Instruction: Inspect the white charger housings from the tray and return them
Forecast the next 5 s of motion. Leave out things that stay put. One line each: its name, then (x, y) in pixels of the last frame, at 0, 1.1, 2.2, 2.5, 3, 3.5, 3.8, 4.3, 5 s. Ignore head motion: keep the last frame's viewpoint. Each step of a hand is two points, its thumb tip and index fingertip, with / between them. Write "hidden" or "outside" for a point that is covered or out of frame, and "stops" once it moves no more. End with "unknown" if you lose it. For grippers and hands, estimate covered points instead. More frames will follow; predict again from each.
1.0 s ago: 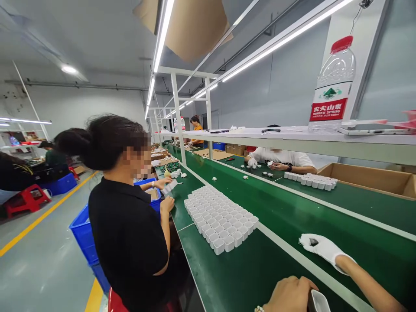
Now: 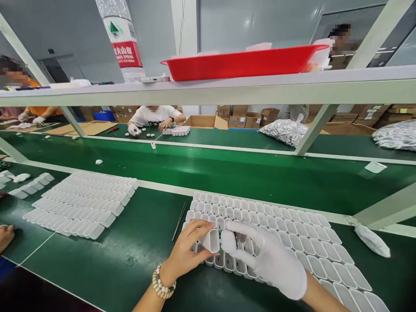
white charger housing: (212, 241) (212, 241) (215, 254) (217, 256) (216, 251) (214, 250) (215, 251) (216, 257) (220, 263)
white insert with circuit board: (228, 242) (228, 249) (225, 258) (225, 260) (223, 255) (223, 254) (220, 254) (219, 261) (221, 266)
left hand: (218, 254)/(217, 227) (223, 259)/(221, 235) (232, 291)/(226, 245) (233, 293)/(227, 247) (227, 280)/(223, 243) (225, 273)/(222, 240) (225, 280)/(221, 241) (227, 293)/(223, 245) (224, 304)/(226, 252)
right hand: (232, 251)/(224, 230) (230, 259)/(224, 264) (223, 272)/(205, 232) (220, 276)/(202, 234) (220, 283)/(213, 229) (220, 262)/(214, 247) (221, 274)/(222, 235) (219, 271)/(209, 227) (221, 270)/(206, 231)

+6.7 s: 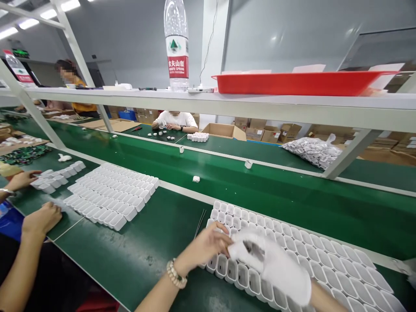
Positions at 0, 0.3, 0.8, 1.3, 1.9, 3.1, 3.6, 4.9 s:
white charger housing: (237, 250) (241, 191) (256, 196) stops
white charger housing: (216, 205) (216, 205) (206, 206) (201, 204) (233, 248) (229, 249) (229, 250) (242, 268)
white insert with circuit board: (196, 179) (196, 179) (196, 179) (214, 186) (268, 250) (249, 246) (256, 243) (272, 265)
left hand: (225, 243)/(226, 237) (203, 214)/(215, 209) (205, 211)/(208, 214) (203, 210)/(203, 205) (231, 260)/(234, 239) (235, 265)/(237, 244) (235, 268)/(236, 244) (241, 300)/(242, 257)
right hand: (234, 252)/(231, 251) (238, 194)/(238, 194) (211, 188)/(211, 183) (213, 191)/(213, 188) (243, 267)/(238, 254) (240, 267)/(235, 250) (244, 260)/(241, 263) (239, 272)/(224, 235)

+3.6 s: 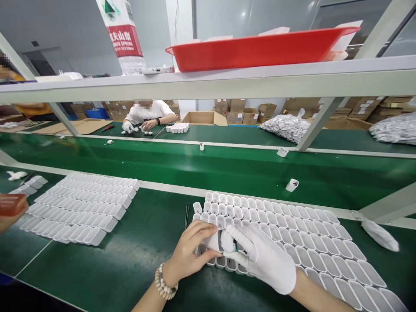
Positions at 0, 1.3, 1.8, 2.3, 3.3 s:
white charger housing: (214, 241) (228, 258) (227, 258) (227, 261) (232, 274)
white insert with circuit board: (227, 241) (243, 261) (241, 261) (245, 263) (249, 279)
left hand: (222, 256)/(221, 233) (229, 286)/(227, 246) (228, 284)/(228, 247) (234, 291)/(235, 256) (234, 307)/(237, 265)
right hand: (229, 247)/(227, 250) (224, 262)/(211, 225) (229, 276)/(217, 223) (225, 267)/(211, 245) (232, 265)/(214, 245)

